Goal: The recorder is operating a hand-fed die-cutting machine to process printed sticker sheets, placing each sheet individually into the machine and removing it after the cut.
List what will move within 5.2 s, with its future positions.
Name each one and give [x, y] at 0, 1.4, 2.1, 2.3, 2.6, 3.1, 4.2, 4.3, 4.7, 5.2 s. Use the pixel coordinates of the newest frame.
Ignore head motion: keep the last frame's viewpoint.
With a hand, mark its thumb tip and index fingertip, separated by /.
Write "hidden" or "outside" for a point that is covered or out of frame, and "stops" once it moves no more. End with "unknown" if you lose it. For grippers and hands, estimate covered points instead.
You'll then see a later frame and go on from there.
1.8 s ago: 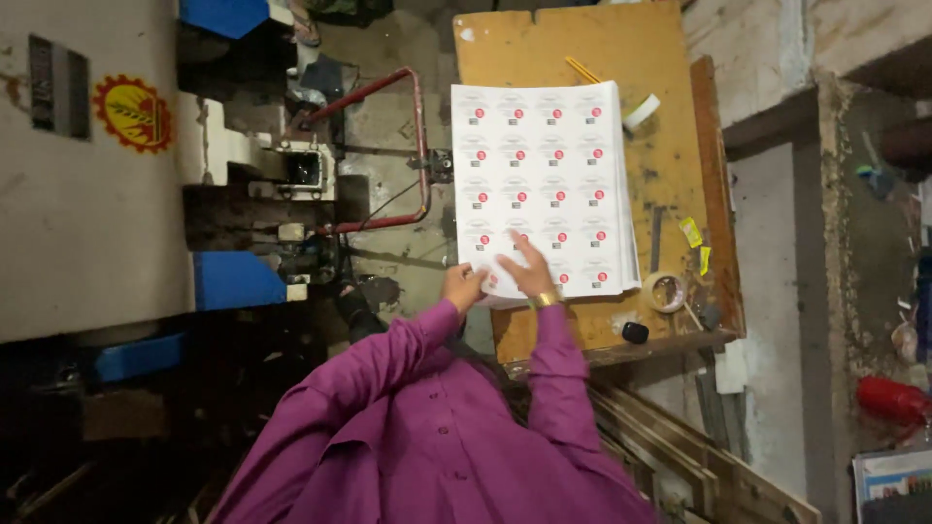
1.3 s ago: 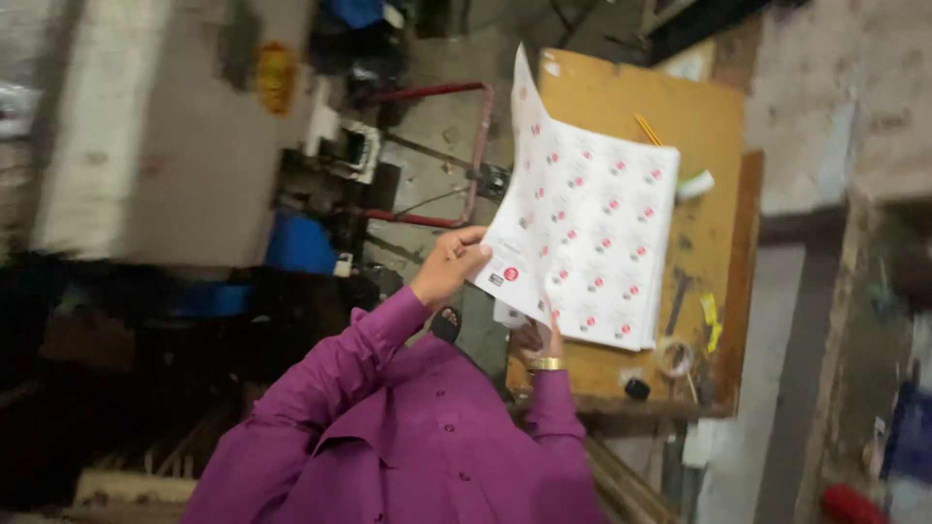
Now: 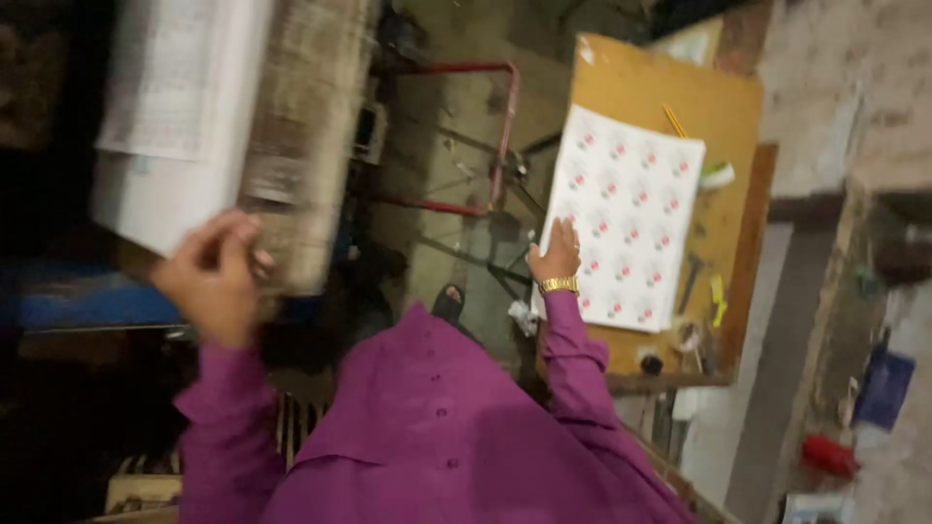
printed sticker sheet: [623, 218] [533, 121] [315, 61] outside stops
printed sticker sheet: hidden [613, 224] [613, 224] [613, 224] [613, 224] [610, 222] [311, 53] [303, 52] [224, 78] hidden
left hand: [251, 221]/[251, 215] [451, 246]/[454, 245] [168, 150]/[157, 153] [135, 163]/[128, 157] [364, 262]/[374, 259] [559, 305]/[552, 295] [210, 174]/[207, 183] [181, 153]/[169, 157] [106, 187]/[88, 181] [427, 291]/[432, 288]
right hand: [530, 245]/[555, 219] [552, 255]/[555, 232] [370, 167]/[375, 132] [451, 199]/[449, 171] [521, 272]/[550, 241] [558, 280]/[577, 252] [390, 176]/[381, 148] [358, 168]/[355, 141] [361, 193]/[356, 164] [502, 281]/[530, 245]

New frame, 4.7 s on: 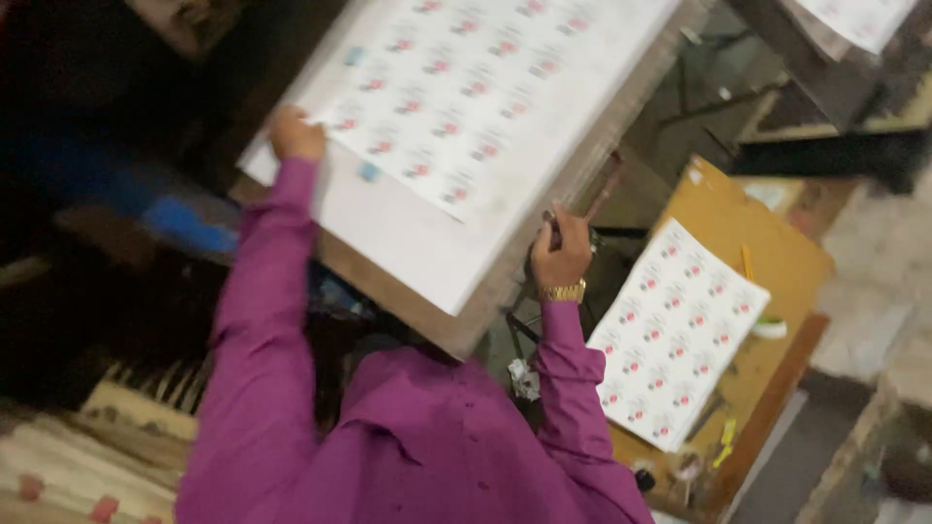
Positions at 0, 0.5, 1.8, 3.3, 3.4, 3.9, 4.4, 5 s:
printed sticker sheet: [451, 80] hidden [384, 107] [384, 107] [384, 107] [384, 107] [384, 107] hidden
printed sticker sheet: [674, 335] [674, 335] [604, 163] hidden hidden hidden [372, 66] hidden
printed sticker sheet: hidden hidden [722, 345] [722, 345] [729, 335] [721, 329] [521, 89] outside
left hand: [316, 125]/[305, 114] [572, 338]/[574, 337] [486, 224]/[487, 229] [586, 366]/[588, 356] [598, 365]/[596, 354] [653, 347]/[661, 338] [395, 153]/[392, 164] [319, 74]/[312, 70]
right hand: [547, 229]/[558, 204] [596, 350]/[634, 328] [631, 292]/[635, 266] [598, 337]/[620, 315] [605, 342]/[628, 321] [642, 394]/[646, 378] [565, 227]/[566, 198] [547, 217]/[557, 192]

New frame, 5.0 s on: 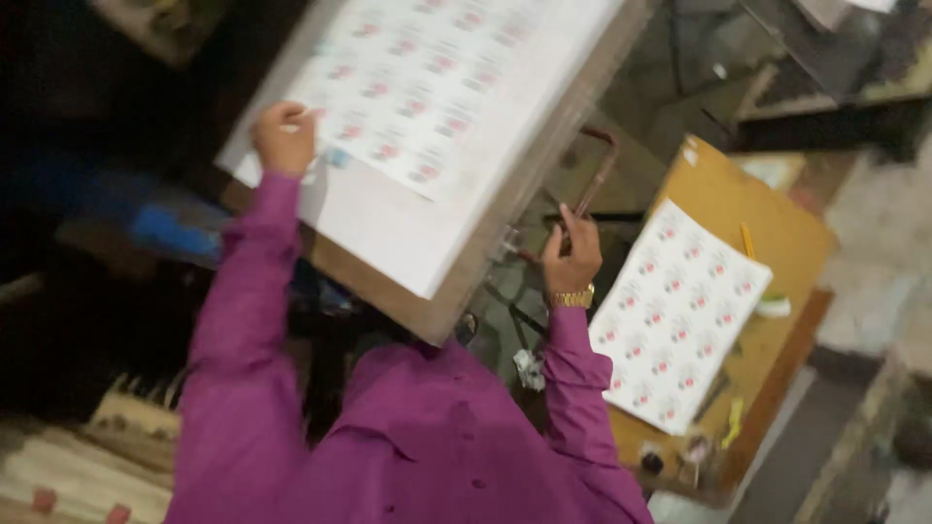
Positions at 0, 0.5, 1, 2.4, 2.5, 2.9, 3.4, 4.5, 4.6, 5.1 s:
printed sticker sheet: [681, 317] [681, 317] [624, 284] [332, 114] outside stops
printed sticker sheet: hidden hidden hidden [657, 312] [657, 312] [657, 312] [658, 318] [399, 101] [375, 101] [303, 121]
left hand: [311, 124]/[304, 121] [551, 343]/[551, 339] [591, 364]/[586, 360] [229, 164]/[216, 161] [236, 193]/[229, 188] [534, 377]/[533, 371] [595, 370]/[585, 363] [294, 144]/[287, 147] [273, 140]/[259, 138] [319, 257]/[315, 247]
right hand: [555, 233]/[562, 209] [574, 324]/[610, 294] [620, 357]/[640, 337] [478, 236]/[481, 212] [527, 277]/[534, 255] [568, 356]/[604, 330] [611, 356]/[634, 336] [470, 204]/[482, 178] [447, 205]/[461, 178] [557, 330]/[584, 311]

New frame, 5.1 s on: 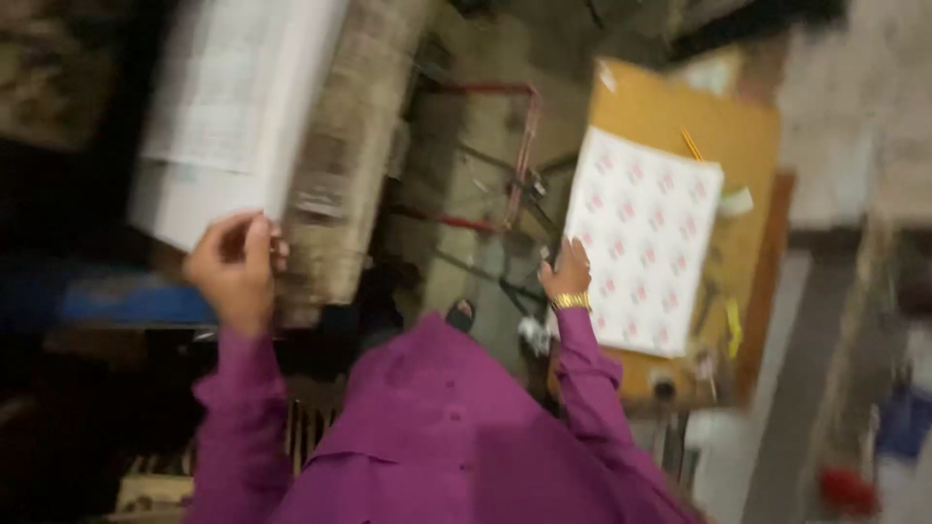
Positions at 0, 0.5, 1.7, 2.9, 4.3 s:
printed sticker sheet: [641, 240] [641, 240] [379, 39] hidden outside
printed sticker sheet: hidden hidden [620, 208] [620, 208] [275, 17]
left hand: [268, 218]/[263, 210] [547, 297]/[548, 292] [279, 161]/[279, 164] [517, 299]/[519, 292] [186, 119]/[183, 126]
right hand: [541, 260]/[563, 234] [553, 266]/[575, 234] [472, 165]/[468, 135] [537, 259]/[559, 227] [379, 135]/[380, 107]

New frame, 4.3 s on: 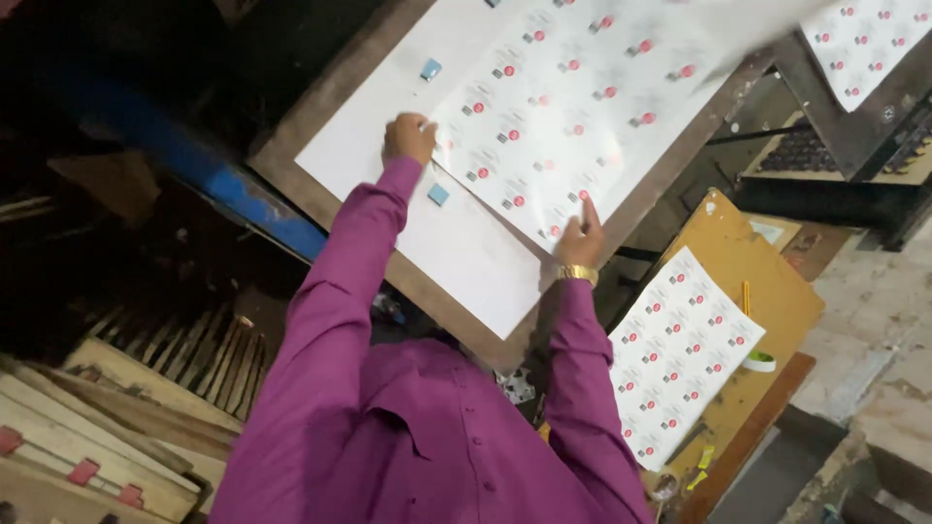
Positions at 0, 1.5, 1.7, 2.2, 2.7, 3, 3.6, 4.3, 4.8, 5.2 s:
printed sticker sheet: [571, 105] hidden hidden [862, 68] [862, 68] [862, 68] [862, 68] [862, 68] [862, 68] hidden
printed sticker sheet: [677, 357] [719, 360] [712, 349] [634, 225] [519, 103] [455, 94] stops
printed sticker sheet: hidden hidden hidden [687, 362] [687, 362] [687, 362] [687, 362] [699, 356] [608, 146] [513, 100]
left hand: [437, 127]/[428, 129] [618, 385]/[619, 383] [651, 377]/[660, 368] [531, 246]/[532, 251] [381, 112]/[369, 109] [354, 128]/[354, 123] [586, 398]/[588, 389] [665, 398]/[674, 388] [459, 180]/[453, 186] [375, 112]/[364, 108]
right hand: [577, 220]/[588, 199] [644, 388]/[666, 380] [661, 427]/[673, 421] [648, 329]/[652, 303] [536, 211]/[554, 189] [588, 283]/[601, 263] [600, 367]/[629, 349] [629, 430]/[633, 415] [613, 268]/[621, 243] [534, 205]/[558, 182]

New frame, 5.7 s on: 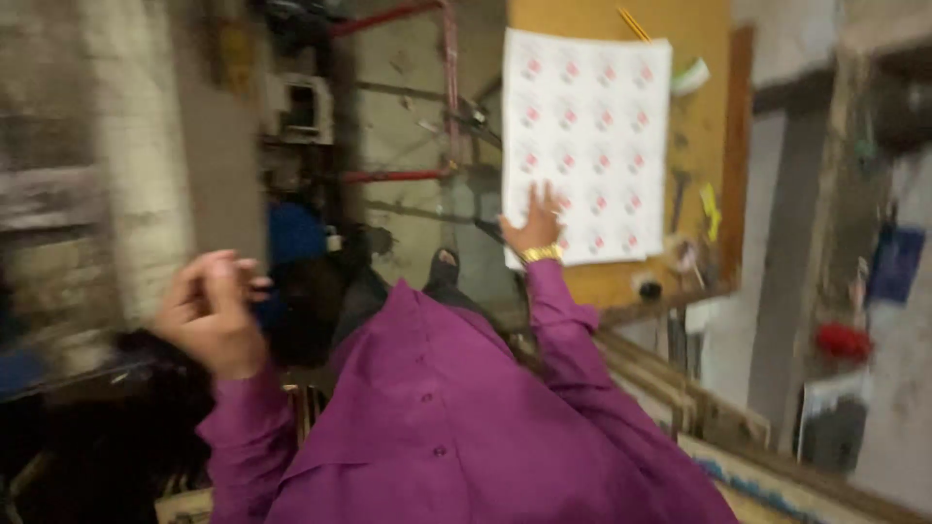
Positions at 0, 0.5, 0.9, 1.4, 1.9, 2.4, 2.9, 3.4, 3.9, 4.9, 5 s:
printed sticker sheet: [585, 148] [585, 148] [550, 146] [352, 77] [149, 67] outside outside outside outside hidden hidden
printed sticker sheet: hidden hidden hidden [589, 160] [589, 160] [589, 160] [589, 160] [569, 144] [337, 88] outside hidden
left hand: [228, 255]/[237, 247] [521, 260]/[512, 240] [568, 236]/[573, 219] [279, 229]/[293, 231] [76, 174]/[63, 179] [117, 288]/[125, 279] [515, 267]/[507, 250] [556, 216]/[558, 203] [255, 226]/[270, 227] [130, 326]/[150, 319] [288, 311]/[296, 303]
right hand: [500, 224]/[530, 183] [507, 223]/[521, 183] [632, 247]/[649, 234] [483, 177]/[462, 169] [276, 167]/[273, 131] [472, 237]/[493, 196] [507, 230]/[531, 191] [619, 235]/[637, 220] [464, 188]/[451, 163] [457, 236]/[487, 193] [465, 251]/[500, 209]

